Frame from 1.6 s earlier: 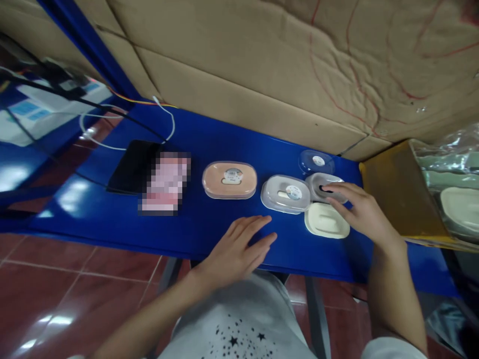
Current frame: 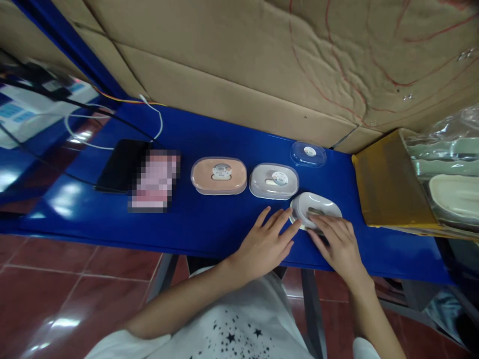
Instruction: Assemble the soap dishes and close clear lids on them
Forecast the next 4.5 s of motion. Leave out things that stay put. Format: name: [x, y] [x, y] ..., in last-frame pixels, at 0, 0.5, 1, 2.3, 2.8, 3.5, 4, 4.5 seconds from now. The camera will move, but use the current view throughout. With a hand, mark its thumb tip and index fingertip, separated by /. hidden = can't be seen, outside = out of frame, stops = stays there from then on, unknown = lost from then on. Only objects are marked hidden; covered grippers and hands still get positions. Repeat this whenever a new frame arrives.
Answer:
grey slotted soap dish tray: [317, 210] [290, 221] [269, 226] [269, 229] [268, 230] [269, 229] [316, 208] [322, 208]
clear lid with sticker: [308, 154] [308, 154] [308, 155] [270, 226] [269, 227] [270, 226] [317, 205] [324, 205]
cream soap dish base: [305, 223] [289, 223] [268, 226] hidden hidden hidden hidden hidden
left hand: [291, 240]/[301, 222] [273, 238]/[278, 222] [252, 241]/[257, 227] [256, 245]/[259, 208] [256, 244]/[260, 208] [253, 242]/[265, 215] [228, 218]/[241, 199] [227, 198]/[229, 170]
right hand: [314, 231]/[308, 215] [287, 249]/[273, 235] [309, 174]/[309, 156] [273, 250]/[266, 220] [271, 250]/[263, 221] [270, 247]/[263, 218] [316, 224]/[316, 197] [257, 232]/[243, 218]

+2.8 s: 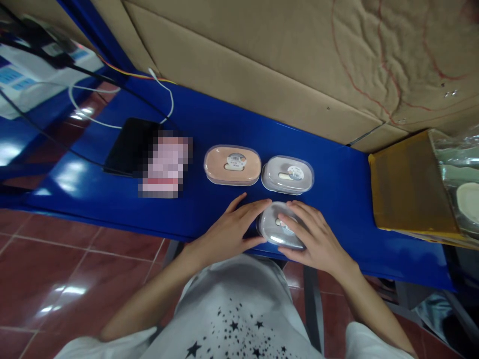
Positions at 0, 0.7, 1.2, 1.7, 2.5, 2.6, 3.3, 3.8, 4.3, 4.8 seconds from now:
peach slotted soap dish tray: [233, 167] [233, 167] [233, 167] [233, 167] [238, 192] [240, 194] [243, 194] [247, 187] [234, 162] [239, 170]
grey slotted soap dish tray: [281, 225] [282, 225] [330, 207] [337, 208] stops
clear lid with sticker: [233, 164] [233, 164] [233, 164] [237, 171] [239, 139] [240, 143] [240, 139] stops
clear lid with sticker: [282, 222] [283, 222] [332, 204] [339, 205] stops
cream soap dish base: hidden hidden hidden hidden [239, 193] [240, 195] [243, 199] [248, 209] [242, 209] [236, 218]
left hand: [268, 239]/[275, 202] [264, 236]/[280, 210] [241, 210]/[257, 192] [240, 189]/[244, 160] [244, 156]/[242, 125] [244, 160]/[243, 130] [239, 210]/[246, 203] [239, 203]/[242, 202] [231, 178]/[234, 176] [238, 193]/[244, 184]
right hand: [282, 246]/[278, 216] [281, 242]/[278, 213] [328, 223]/[332, 196] [271, 227]/[257, 212] [245, 223]/[233, 209] [247, 222]/[235, 212] [257, 216]/[246, 212] [261, 217]/[246, 211] [250, 228]/[240, 225] [265, 215]/[252, 209]

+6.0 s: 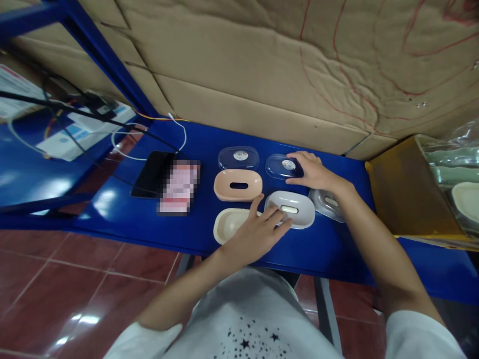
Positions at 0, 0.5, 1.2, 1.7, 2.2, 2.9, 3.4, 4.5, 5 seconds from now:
grey slotted soap dish tray: [290, 209] [292, 206] [289, 195] stops
grey slotted soap dish tray: [329, 204] [329, 204] [329, 204] [329, 204] [329, 204] [333, 205] [346, 197] [327, 192] [327, 192]
clear lid with sticker: [330, 202] [330, 202] [330, 202] [335, 200] [336, 176] [326, 166] stops
cream soap dish base: [233, 225] [233, 225] [233, 225] [233, 225] [233, 225] [239, 221] [239, 219] stops
cream soap dish base: [290, 210] [294, 221] [292, 227] [292, 238] stops
left hand: [281, 228]/[289, 222] [284, 222]/[288, 223] [283, 206]/[286, 206] [298, 239]/[298, 232] [293, 246]/[293, 242] [236, 241]/[249, 239] [265, 256]/[272, 254] [233, 237]/[233, 220] [232, 234]/[228, 203]
right hand: [286, 181]/[286, 157] [307, 219]/[304, 197] [292, 255]/[283, 246] [329, 217]/[339, 191] [334, 184]/[333, 170] [324, 220]/[323, 205] [345, 216]/[339, 200] [260, 227]/[253, 222] [247, 200]/[244, 194]

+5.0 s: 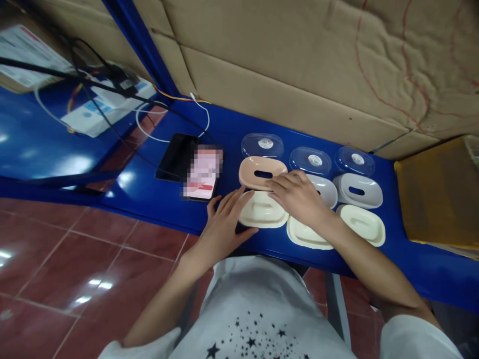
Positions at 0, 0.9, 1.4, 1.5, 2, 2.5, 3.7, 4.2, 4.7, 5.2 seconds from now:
peach slotted soap dish tray: [263, 174] [262, 203] [260, 207] [260, 207] [260, 206] [257, 205] [257, 160] [259, 147] stops
clear lid with sticker: [263, 147] [263, 147] [263, 147] [263, 147] [261, 147] [261, 187] [258, 156] [260, 143] stops
cream soap dish base: [310, 232] [310, 232] [310, 232] [310, 232] [310, 232] [310, 232] [310, 232] [310, 232] [293, 221] [290, 218]
left hand: [254, 224]/[254, 194] [253, 223]/[242, 186] [252, 224]/[249, 191] [253, 226]/[251, 193] [251, 223]/[249, 190] [250, 222]/[231, 186] [248, 216]/[244, 188] [273, 238]/[279, 210] [281, 233]/[287, 203] [279, 231]/[282, 198]
right hand: [272, 192]/[268, 185] [280, 223]/[266, 222] [277, 225]/[266, 223] [276, 226]/[265, 223] [268, 165]/[261, 135] [267, 202]/[261, 174] [264, 172]/[261, 149] [300, 180]/[293, 162] [316, 205]/[307, 198] [317, 205]/[308, 194]

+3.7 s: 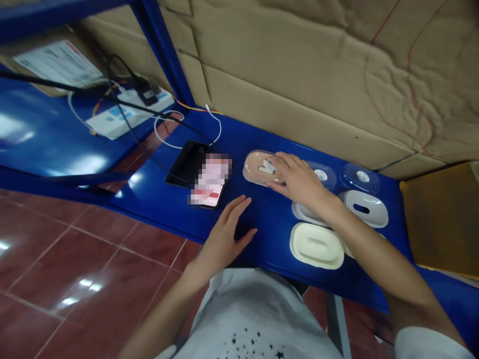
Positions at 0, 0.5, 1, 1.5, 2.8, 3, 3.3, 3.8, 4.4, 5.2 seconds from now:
peach slotted soap dish tray: [264, 171] [267, 159] stops
grey slotted soap dish tray: [308, 210] [308, 210] [320, 201] [321, 200] [299, 224] [298, 222] [298, 221] [299, 220] stops
clear lid with sticker: [265, 167] [268, 154] stops
cream soap dish base: [317, 246] [317, 246] [302, 234] [299, 231] [298, 225] hidden hidden hidden [297, 217] [297, 218]
left hand: [252, 226]/[250, 198] [275, 250]/[283, 223] [284, 246]/[291, 216] [282, 244]/[286, 210] [282, 238]/[290, 207] [283, 238]/[289, 207] [282, 236]/[287, 206] [281, 235]/[288, 207] stops
right hand: [270, 183]/[269, 160] [307, 194]/[301, 176] [321, 219]/[312, 211] [322, 219]/[313, 208] [300, 249]/[285, 240] [302, 246]/[288, 234] [304, 243]/[291, 227] [304, 241]/[292, 224] [302, 239]/[302, 216] [301, 238]/[291, 219]

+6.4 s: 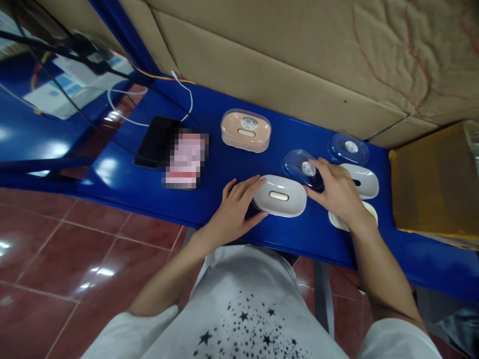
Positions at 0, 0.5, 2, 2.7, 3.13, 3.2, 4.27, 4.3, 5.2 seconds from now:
grey slotted soap dish tray: [280, 196] [279, 196] [288, 158] [291, 152] stops
grey slotted soap dish tray: [360, 182] [360, 182] [360, 182] [360, 182] [357, 182] [354, 183] [309, 199] [309, 199] [298, 200]
clear lid with sticker: [303, 169] [282, 192] [289, 154] [292, 149] stops
cream soap dish base: [353, 216] [353, 216] [353, 216] [331, 212] [305, 211] [306, 210] [307, 201] [307, 201] [298, 201]
left hand: [265, 211]/[267, 181] [267, 212]/[258, 172] [262, 207]/[265, 178] [276, 228]/[287, 199] [273, 217]/[276, 208] [273, 218]/[276, 208] [285, 216]/[290, 191] [285, 216]/[289, 191] [271, 213]/[281, 191]
right hand: [304, 184]/[310, 159] [292, 213]/[289, 185] [294, 173]/[295, 146] [305, 234]/[296, 211] [341, 195]/[335, 184] [339, 196]/[332, 185] [293, 227]/[283, 205] [295, 227]/[285, 206] [333, 178]/[342, 152]

